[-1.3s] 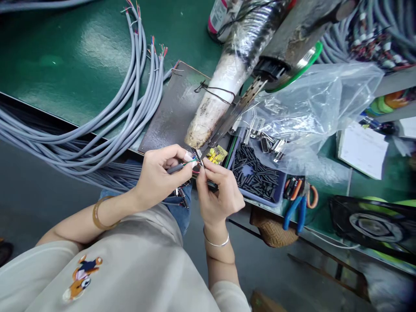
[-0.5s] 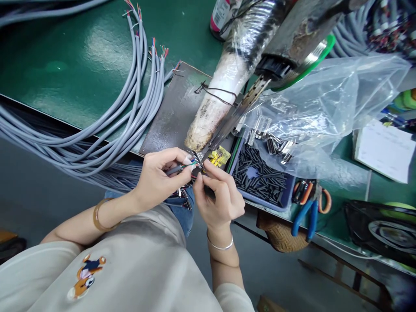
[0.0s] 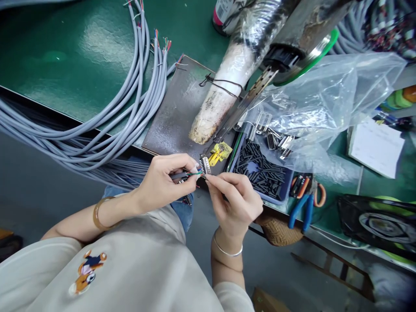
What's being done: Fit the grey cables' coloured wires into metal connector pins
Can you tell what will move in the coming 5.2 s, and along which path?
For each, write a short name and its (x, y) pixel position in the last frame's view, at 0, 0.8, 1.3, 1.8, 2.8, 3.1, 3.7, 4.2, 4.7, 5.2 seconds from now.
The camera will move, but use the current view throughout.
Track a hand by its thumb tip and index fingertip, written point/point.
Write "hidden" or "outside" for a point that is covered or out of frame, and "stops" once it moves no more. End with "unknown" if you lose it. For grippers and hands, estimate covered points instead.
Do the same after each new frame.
grey cable with coloured wires: (181, 176) (182, 164) (182, 160) (187, 174) (178, 184) (180, 176) (182, 162) (183, 158) stops
metal pin connector: (205, 165) (203, 162) (207, 153) (211, 174) (203, 179) (202, 172) (205, 157) stops
left hand: (195, 176)/(195, 179) (199, 168)/(192, 167) (200, 158)/(194, 158) (210, 176)/(195, 174) (195, 194)/(190, 188) (198, 186)/(187, 181) (200, 165)/(190, 164) (200, 161)/(193, 160) stops
right hand: (209, 181)/(205, 177) (218, 178)/(223, 177) (204, 166)/(206, 169) (206, 187)/(210, 194) (200, 191)/(200, 188) (247, 203)/(252, 198) (207, 173)/(209, 176) (209, 168)/(211, 172) stops

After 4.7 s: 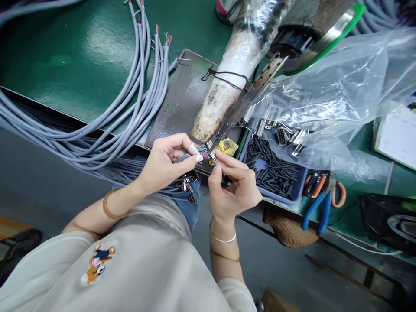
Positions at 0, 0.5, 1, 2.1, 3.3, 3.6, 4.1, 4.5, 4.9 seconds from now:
left hand: (205, 159)/(193, 157) (205, 159)/(193, 158) (203, 160)/(193, 157) (199, 160)/(200, 165) (198, 157)/(199, 162) stops

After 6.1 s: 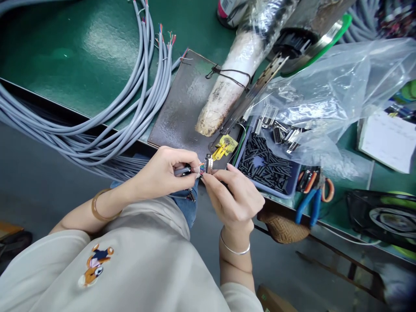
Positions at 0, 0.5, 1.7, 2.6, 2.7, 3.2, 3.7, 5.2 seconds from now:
grey cable with coloured wires: (183, 171) (181, 177) (186, 192) (175, 177) (178, 177) (187, 177) (185, 174) (185, 178)
metal pin connector: (209, 164) (209, 174) (228, 185) (203, 177) (207, 176) (215, 173) (212, 168) (211, 170)
left hand: (195, 174)/(196, 178) (199, 180)/(196, 180) (205, 194)/(202, 189) (192, 181)/(184, 183) (195, 180)/(187, 183) (205, 180)/(195, 183) (202, 177)/(193, 181) (200, 176)/(199, 181)
right hand: (206, 178)/(202, 177) (231, 183)/(228, 182) (235, 194)/(228, 194) (283, 155)/(286, 158) (305, 162)/(304, 161) (227, 185)/(224, 182) (214, 185)/(213, 185) (229, 183)/(227, 171)

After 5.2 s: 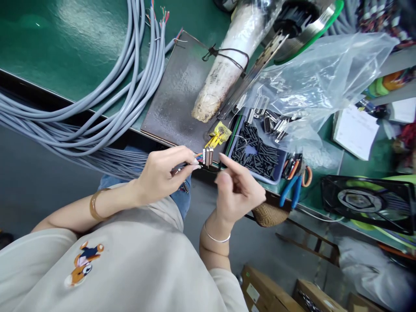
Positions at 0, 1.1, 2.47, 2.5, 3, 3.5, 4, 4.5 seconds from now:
grey cable with coloured wires: (181, 166) (186, 138) (189, 134) (189, 134) (187, 139) (181, 145) (186, 135) (186, 138)
metal pin connector: (207, 157) (212, 129) (217, 124) (217, 124) (211, 129) (206, 133) (213, 127) (208, 129)
left hand: (196, 164)/(195, 168) (198, 136)/(201, 140) (201, 133)/(204, 138) (201, 133)/(203, 138) (197, 138)/(199, 143) (193, 144)/(195, 146) (197, 135)/(200, 138) (196, 137)/(198, 141)
right hand: (225, 169)/(223, 157) (208, 151)/(210, 155) (204, 145)/(207, 151) (204, 146)/(207, 152) (203, 148)/(206, 154) unknown

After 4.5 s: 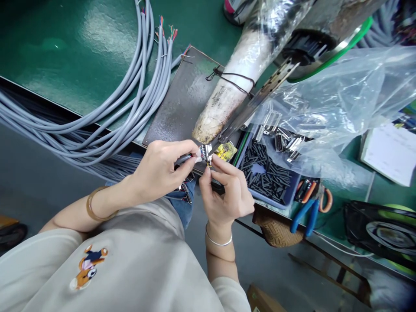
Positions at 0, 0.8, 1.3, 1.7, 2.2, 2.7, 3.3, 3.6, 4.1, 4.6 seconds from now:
grey cable with coloured wires: (183, 159) (179, 173) (172, 185) (169, 194) (169, 211) (139, 212) hidden hidden hidden hidden
metal pin connector: (206, 154) (203, 163) (194, 181) (190, 193) (192, 216) (165, 218) hidden hidden hidden hidden
grey cable with coloured wires: hidden hidden hidden hidden hidden (136, 114) (177, 179) (209, 190) (182, 185) (178, 182)
left hand: (195, 157)/(198, 161) (192, 170)/(197, 160) (186, 187)/(190, 184) (181, 195)/(185, 192) (181, 215)/(185, 213) (140, 118)/(142, 113) (186, 239)/(201, 197) (203, 199)/(200, 196) (200, 196)/(191, 183) (196, 190)/(185, 180)
right hand: (205, 168)/(206, 176) (206, 175)/(205, 182) (227, 199)/(230, 197) unknown

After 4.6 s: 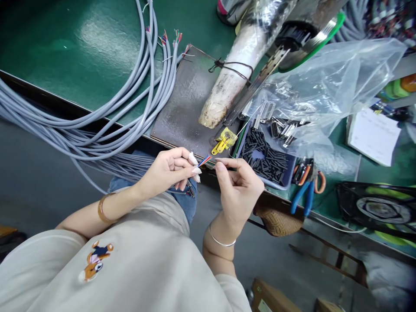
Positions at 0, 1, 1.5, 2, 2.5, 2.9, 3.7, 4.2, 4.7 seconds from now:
left hand: (206, 172)/(193, 166) (202, 174)/(204, 172) (202, 173)/(203, 174) (199, 168)/(202, 168) (201, 171)/(205, 172) (203, 176)/(205, 180) (202, 173)/(204, 172) (207, 177)/(199, 171) (204, 166)/(195, 162)
right hand: (218, 162)/(214, 163) (211, 168)/(212, 170) (209, 169)/(211, 171) (208, 167)/(205, 167) (210, 167)/(210, 168) (208, 172)/(209, 170) (214, 169)/(211, 173) (215, 167)/(210, 180) (204, 169)/(200, 176)

